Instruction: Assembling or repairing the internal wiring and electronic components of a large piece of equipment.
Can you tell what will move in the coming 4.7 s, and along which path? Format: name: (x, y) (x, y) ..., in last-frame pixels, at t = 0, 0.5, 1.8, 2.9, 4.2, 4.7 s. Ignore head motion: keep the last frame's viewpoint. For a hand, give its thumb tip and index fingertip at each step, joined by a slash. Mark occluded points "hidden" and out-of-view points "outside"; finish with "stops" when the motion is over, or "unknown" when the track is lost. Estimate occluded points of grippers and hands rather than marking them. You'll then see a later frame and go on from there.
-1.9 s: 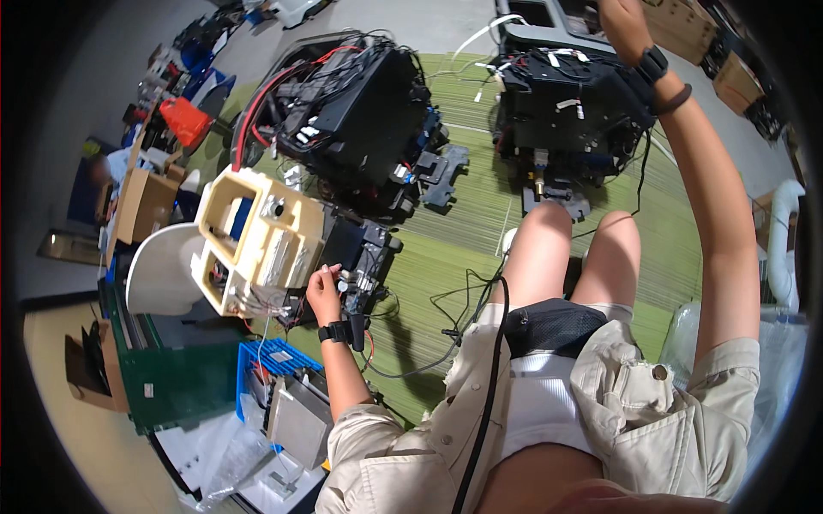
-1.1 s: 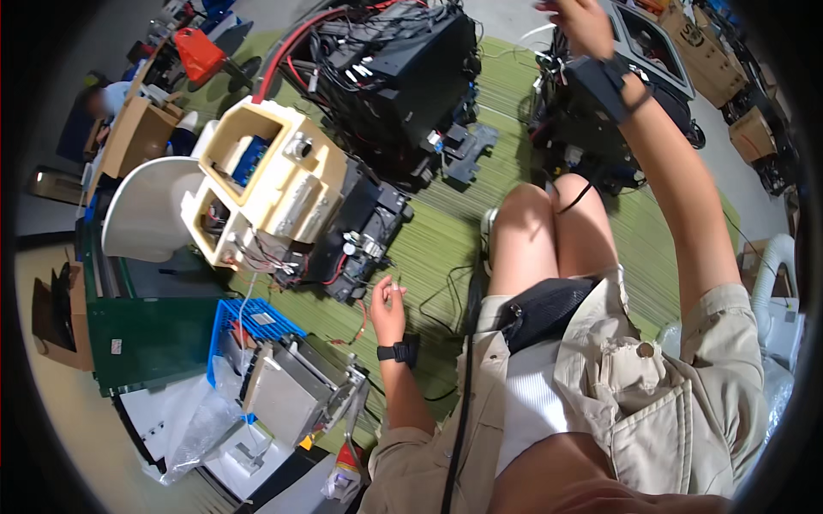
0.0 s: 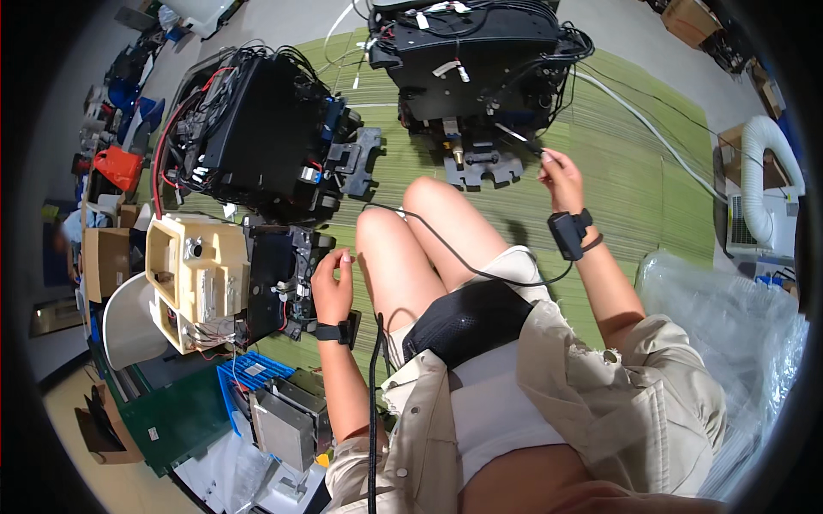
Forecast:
slim black brush tool: (526, 141) (559, 135) (566, 140) (572, 134) (560, 143) (553, 148)
black cable with thick plug: hidden hidden (554, 123) (536, 124) stops
left hand: (345, 255)/(345, 252) (372, 249)/(365, 236) (549, 133)/(547, 128) (530, 130)/(528, 124) (514, 120)/(526, 132) (521, 123)/(528, 131)
right hand: (546, 156)/(541, 149) (569, 148)/(566, 146) (572, 149)/(575, 143) (576, 142)/(577, 137) (563, 153)/(562, 146) (557, 158)/(557, 152)

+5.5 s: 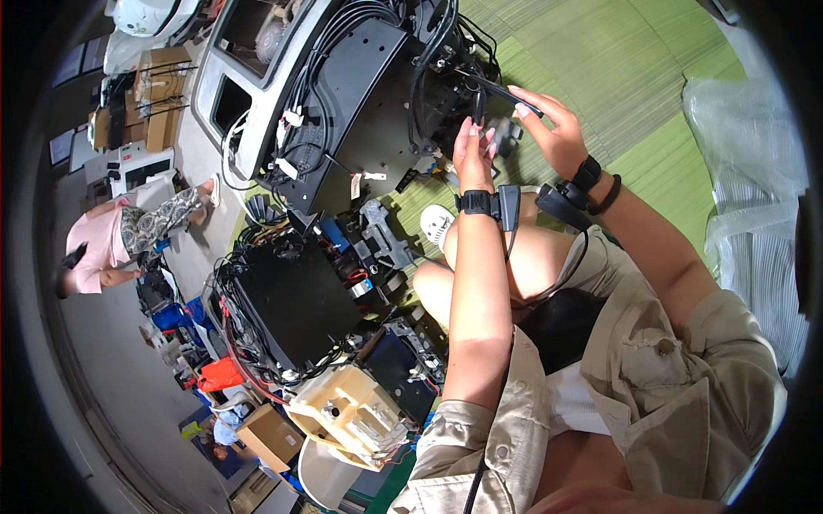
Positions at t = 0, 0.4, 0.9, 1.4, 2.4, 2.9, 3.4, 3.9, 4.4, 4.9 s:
slim black brush tool: (503, 94) (486, 80) (485, 88) (507, 81) (495, 81) (499, 80) (500, 77) (490, 73) (489, 86) (491, 98)
left hand: (473, 128)/(469, 118) (448, 151)/(448, 140) (440, 164)/(439, 153) (432, 202)/(424, 193) (481, 219)/(473, 215) (463, 180)/(469, 173) (453, 186)/(458, 177) (461, 184)/(453, 177) stops
right hand: (522, 111)/(514, 90) (503, 99)/(497, 78) (492, 104)/(491, 85) (507, 94)/(506, 76) (497, 95)/(497, 80) (505, 96)/(500, 82) (503, 94)/(496, 71) (495, 86)/(488, 67) (494, 101)/(487, 82) (495, 114)/(487, 96)

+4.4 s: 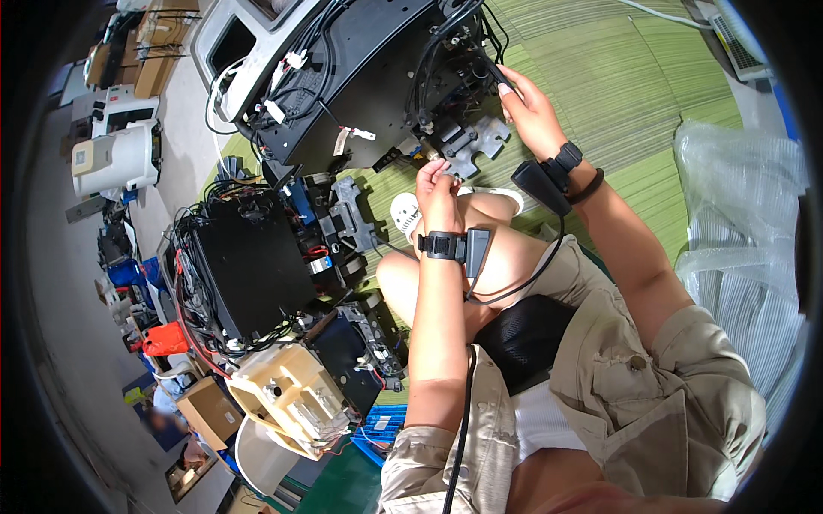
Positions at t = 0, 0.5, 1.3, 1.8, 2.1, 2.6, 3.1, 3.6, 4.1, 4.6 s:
slim black brush tool: (498, 75) (496, 87) (468, 105) (473, 99) (475, 101) (473, 100) (477, 103) (506, 106) (516, 120) (537, 150)
thin black cable with connector: hidden hidden hidden hidden hidden hidden hidden (454, 98) (465, 108) (474, 116)
left hand: (449, 174)/(439, 159) (449, 173)/(442, 161) (447, 172)/(442, 160) (446, 171)/(443, 159) (448, 171)/(443, 159) (449, 171)/(442, 160) (446, 147)/(429, 141) (459, 106)/(435, 95) (471, 109)/(475, 109) (475, 119)/(484, 120)
right hand: (500, 88)/(495, 71) (497, 102)/(493, 84) (468, 112)/(463, 100) (473, 106)/(470, 94) (475, 106)/(472, 96) (473, 107)/(470, 98) (475, 109)/(471, 99) (515, 116)/(506, 104) (528, 135)/(518, 116) (552, 162)/(542, 146)

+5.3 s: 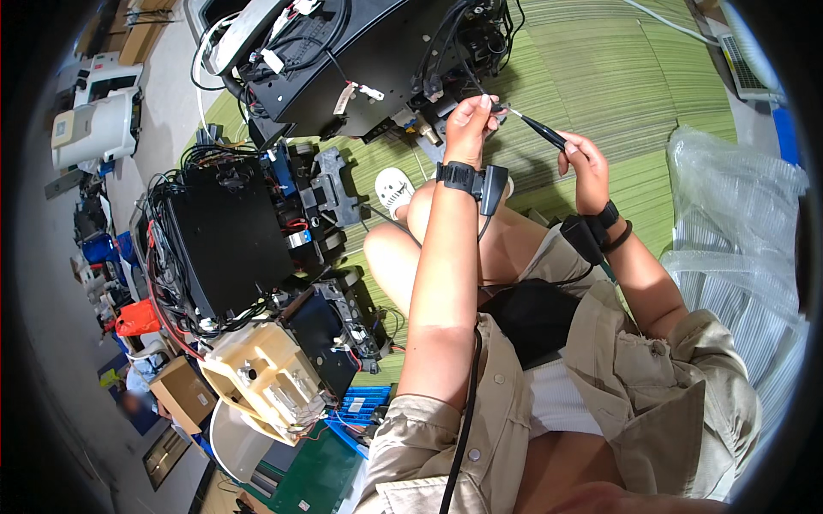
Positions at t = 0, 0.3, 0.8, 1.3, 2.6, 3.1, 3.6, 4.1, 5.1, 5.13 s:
pair of black cables with connectors: (426, 85) (426, 85) (426, 85) (426, 85) (426, 84) (448, 95) (456, 98) stops
left hand: (485, 96)/(494, 100) (484, 96)/(493, 100) (485, 96)/(494, 100) (486, 96)/(494, 101) (426, 93)/(405, 93) (451, 99)/(448, 87) (464, 100)/(458, 78) stops

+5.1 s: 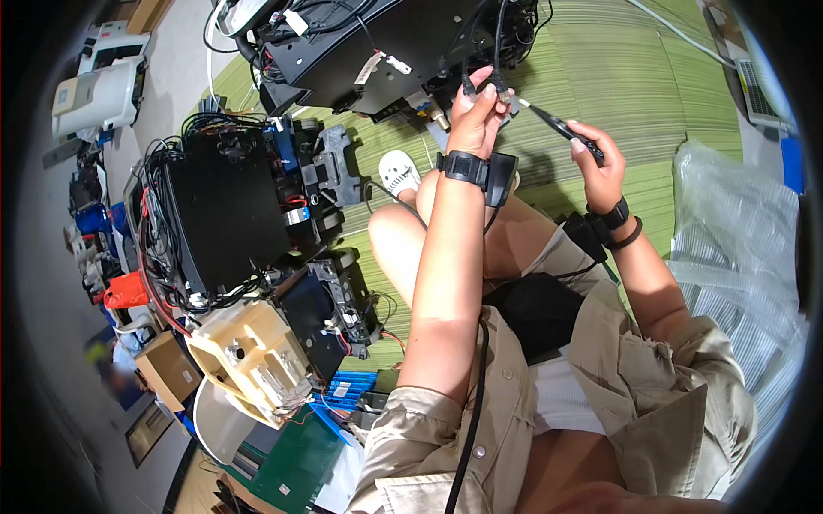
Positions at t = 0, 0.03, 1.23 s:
slim black brush tool: (563, 128) (564, 127) (552, 142)
left hand: (489, 86)/(487, 69) (490, 85)/(487, 69) (481, 91)/(490, 91)

